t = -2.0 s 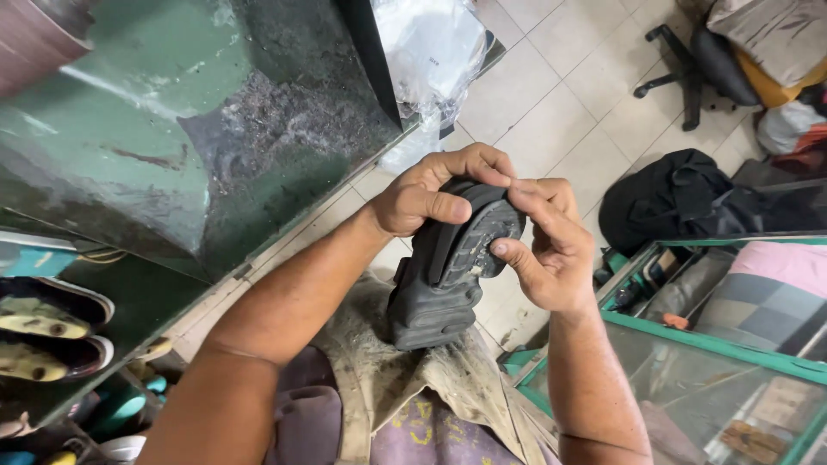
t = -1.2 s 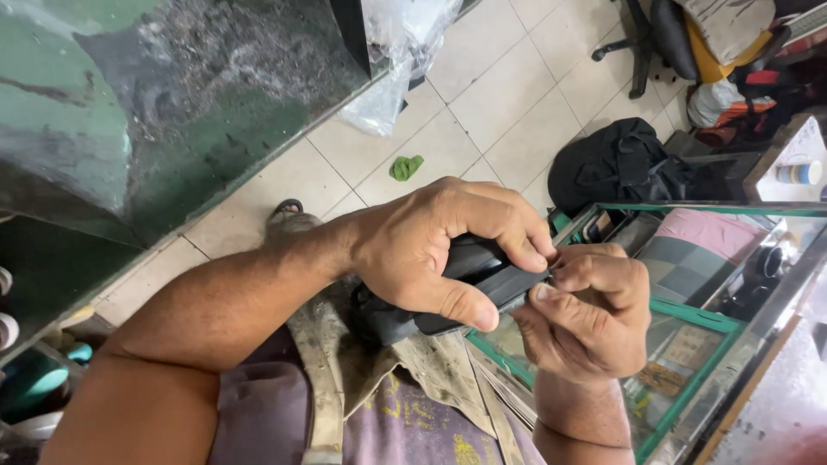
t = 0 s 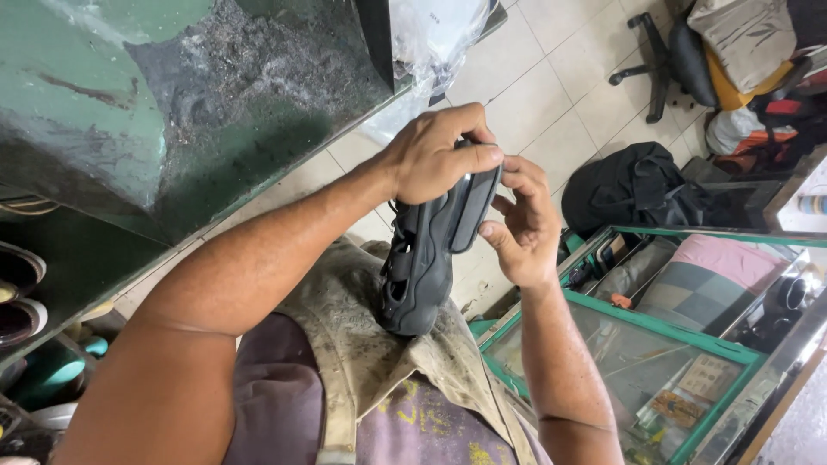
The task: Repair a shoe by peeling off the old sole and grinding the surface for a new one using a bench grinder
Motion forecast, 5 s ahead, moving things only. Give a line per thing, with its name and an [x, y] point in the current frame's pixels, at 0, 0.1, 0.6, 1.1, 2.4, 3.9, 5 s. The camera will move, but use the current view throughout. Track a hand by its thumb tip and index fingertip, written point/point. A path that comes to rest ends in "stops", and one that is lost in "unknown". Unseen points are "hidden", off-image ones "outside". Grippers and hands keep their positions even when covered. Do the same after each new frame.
black sandal with loose sole: [433, 243] [434, 246] [433, 251] [422, 229] [397, 213] [427, 238] [421, 224]
left hand: [502, 155]/[494, 145] [505, 164]/[503, 144] [506, 187]/[503, 160] [479, 172]/[476, 146] [459, 166]/[460, 129] [461, 215]/[452, 141] [454, 201]/[461, 129]
right hand: [484, 225]/[503, 178] [487, 236]/[512, 180] [486, 238]/[501, 200] [466, 217]/[473, 180] [444, 204]/[450, 160] [448, 266]/[523, 197] [438, 247]/[533, 165]

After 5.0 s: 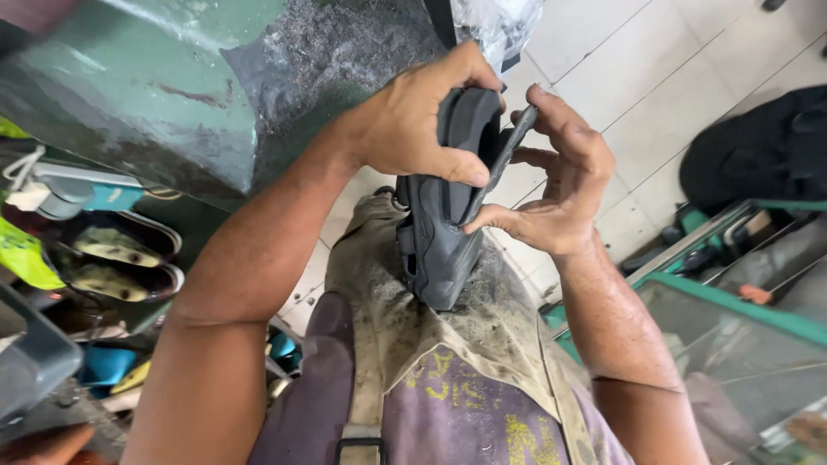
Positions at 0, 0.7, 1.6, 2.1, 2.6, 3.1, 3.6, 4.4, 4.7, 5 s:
black sandal with loose sole: [446, 204] [429, 213] [436, 227] [451, 239] [445, 222] [429, 190] [427, 190] [438, 197] [441, 199] [441, 205]
left hand: [482, 177]/[491, 97] [458, 202]/[469, 106] [455, 249]/[476, 134] [468, 294]/[500, 175] [474, 256]/[500, 128] [464, 153]/[458, 77] [487, 139]/[483, 69] [487, 121]/[467, 101] [499, 123]/[483, 79] [483, 129]/[492, 98]
right hand: [471, 228]/[568, 132] [450, 239]/[482, 163] [524, 204]/[549, 176] [554, 262]/[590, 251] [504, 177]/[537, 141] [437, 261]/[469, 134] [437, 252]/[474, 110] [488, 191]/[481, 143] [480, 204]/[491, 152] [477, 217]/[488, 169]

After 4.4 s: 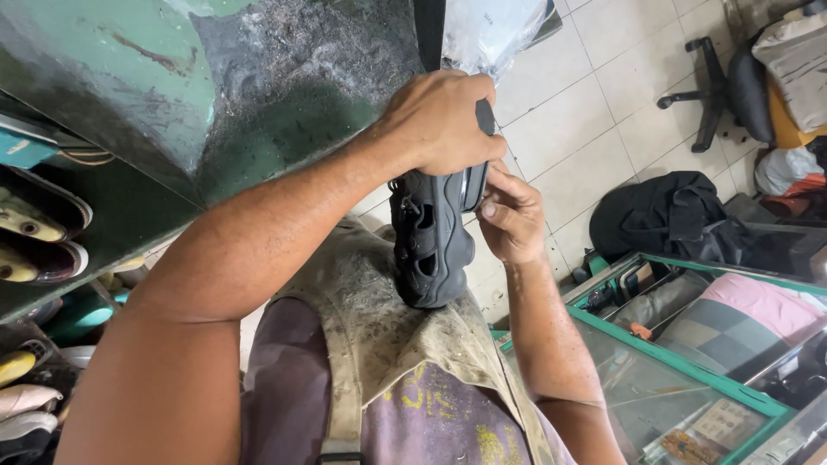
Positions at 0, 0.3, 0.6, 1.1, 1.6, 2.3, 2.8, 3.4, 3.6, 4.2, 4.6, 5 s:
black sandal with loose sole: [435, 209] [438, 211] [443, 217] [439, 222] [445, 219] [452, 218] [445, 230] [443, 228] [475, 228] [474, 227] [448, 227] [438, 224]
left hand: [495, 147]/[479, 126] [506, 152]/[494, 109] [499, 154]/[501, 128] [478, 193]/[496, 104] [477, 194]/[497, 113] [470, 154]/[487, 111] [422, 144]/[447, 106] [433, 142]/[454, 113] [452, 161]/[492, 114] [496, 173]/[510, 118] [497, 148]/[490, 139] [475, 142]/[474, 130]
right hand: [481, 211]/[483, 167] [472, 222]/[495, 176] [472, 232]/[496, 190] [467, 245]/[493, 199] [467, 245]/[485, 204] [521, 207]/[564, 147] [478, 182]/[474, 125] [473, 240]/[478, 126] [453, 264]/[558, 133] [489, 225]/[532, 131] [468, 199]/[506, 121] [485, 191]/[490, 119]

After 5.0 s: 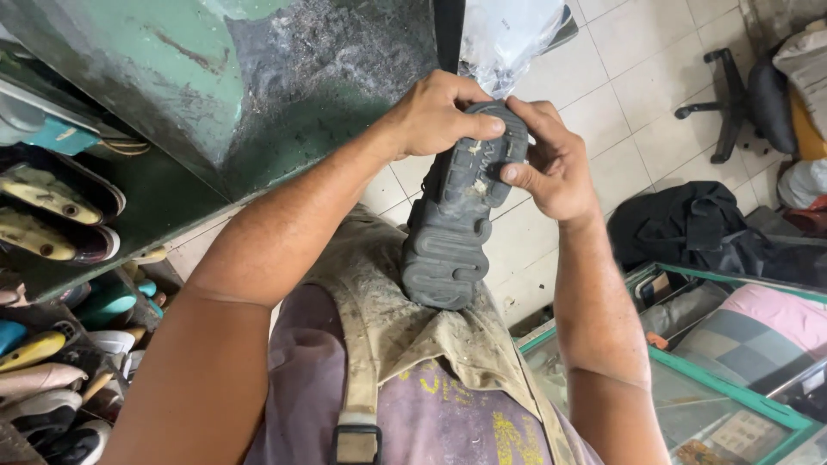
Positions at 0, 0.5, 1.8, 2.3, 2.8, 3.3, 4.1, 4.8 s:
black sandal with loose sole: [460, 207] [449, 210] [478, 209] [482, 216] [481, 217] [488, 230] [503, 215] [448, 201]
left hand: [497, 127]/[496, 117] [440, 113]/[456, 100] [465, 159]/[484, 103] [520, 216]/[528, 118] [514, 220]/[525, 132] [502, 322]/[528, 175] [521, 275]/[545, 188] [468, 127]/[488, 95]
right hand: [507, 172]/[512, 103] [445, 145]/[468, 96] [481, 194]/[519, 127] [519, 192]/[545, 146] [514, 209]/[543, 163] [541, 261]/[552, 256] [536, 248]/[590, 215] [486, 185]/[494, 134]

